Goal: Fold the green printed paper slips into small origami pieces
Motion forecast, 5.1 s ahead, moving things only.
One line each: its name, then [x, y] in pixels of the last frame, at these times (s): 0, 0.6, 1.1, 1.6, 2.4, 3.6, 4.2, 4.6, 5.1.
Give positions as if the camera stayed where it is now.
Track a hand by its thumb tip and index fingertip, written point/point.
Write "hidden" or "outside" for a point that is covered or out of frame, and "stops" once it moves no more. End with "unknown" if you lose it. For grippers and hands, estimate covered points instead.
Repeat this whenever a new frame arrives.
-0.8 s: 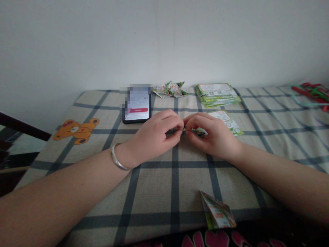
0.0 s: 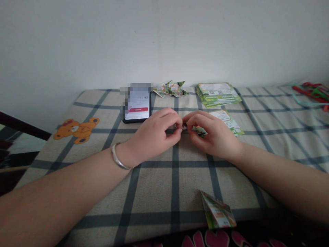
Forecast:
left hand: [177, 129]/[180, 131] [174, 125]/[178, 121] [172, 124]/[177, 117] [171, 123]/[175, 118] [175, 131]/[176, 129] [177, 132]/[180, 128] [179, 134]/[181, 127] [178, 134]/[182, 138] [182, 135]/[181, 135]
right hand: [192, 134]/[190, 133] [190, 129]/[194, 129] [195, 124]/[200, 122] [197, 120]/[204, 118] [190, 129]/[188, 127] [188, 132]/[184, 132] [185, 132]/[183, 134] [187, 132]/[188, 133] [191, 130]/[189, 131]

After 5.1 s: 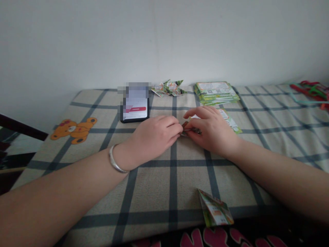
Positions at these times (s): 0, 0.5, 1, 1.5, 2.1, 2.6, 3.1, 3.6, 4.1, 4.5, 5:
left hand: [179, 135]/[178, 135] [176, 134]/[176, 133] [175, 133]/[174, 131] [177, 136]/[173, 131] [176, 130]/[170, 131] [177, 129]/[169, 130] [177, 129]/[170, 128] [176, 130]/[169, 126] [175, 130]/[176, 131] [173, 136]/[174, 137] [172, 137]/[170, 141]
right hand: [188, 130]/[186, 131] [191, 126]/[189, 129] [184, 130]/[183, 128] [188, 136]/[192, 131] [187, 129]/[194, 131] [184, 128]/[194, 130] [183, 129]/[193, 129] [184, 128]/[193, 128] [187, 134]/[182, 135] [187, 137]/[186, 138] [187, 137]/[188, 139]

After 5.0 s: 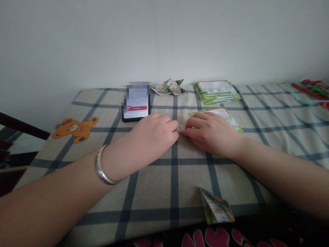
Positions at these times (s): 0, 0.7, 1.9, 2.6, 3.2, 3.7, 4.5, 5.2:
small green printed origami piece: [181, 128] [180, 129] [183, 124] [183, 122] [190, 107] [175, 92] [172, 86] [172, 86]
green printed paper slip: [217, 122] [217, 122] [217, 122] [217, 122] [217, 122] [217, 122] [217, 122] [212, 112]
left hand: [173, 135]/[171, 139] [164, 135]/[167, 137] [173, 131]/[175, 121] [172, 123]/[173, 119] [171, 124]/[170, 123] [169, 125]/[168, 124] [171, 118]/[170, 118] [172, 120]/[172, 115]
right hand: [188, 134]/[189, 136] [195, 133]/[192, 134] [194, 126]/[192, 122] [195, 125]/[193, 127] [202, 109]/[200, 111] [184, 94]/[185, 98] [213, 128]/[194, 106] [205, 123]/[207, 127]

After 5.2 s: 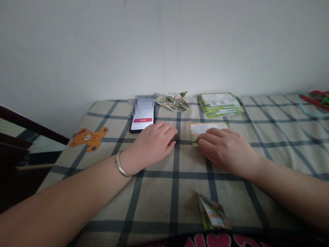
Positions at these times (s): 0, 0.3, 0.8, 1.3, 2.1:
green printed paper slip: [211, 134] [187, 137] [185, 135] [186, 142] [190, 145]
left hand: [173, 141]/[174, 136] [173, 147]/[178, 137] [179, 151]/[175, 150] [180, 154]/[180, 147] [177, 141]/[182, 138]
right hand: [203, 147]/[204, 150] [204, 147]/[199, 148] [198, 154]/[197, 151] [200, 158]/[196, 157] [200, 150]/[198, 150]

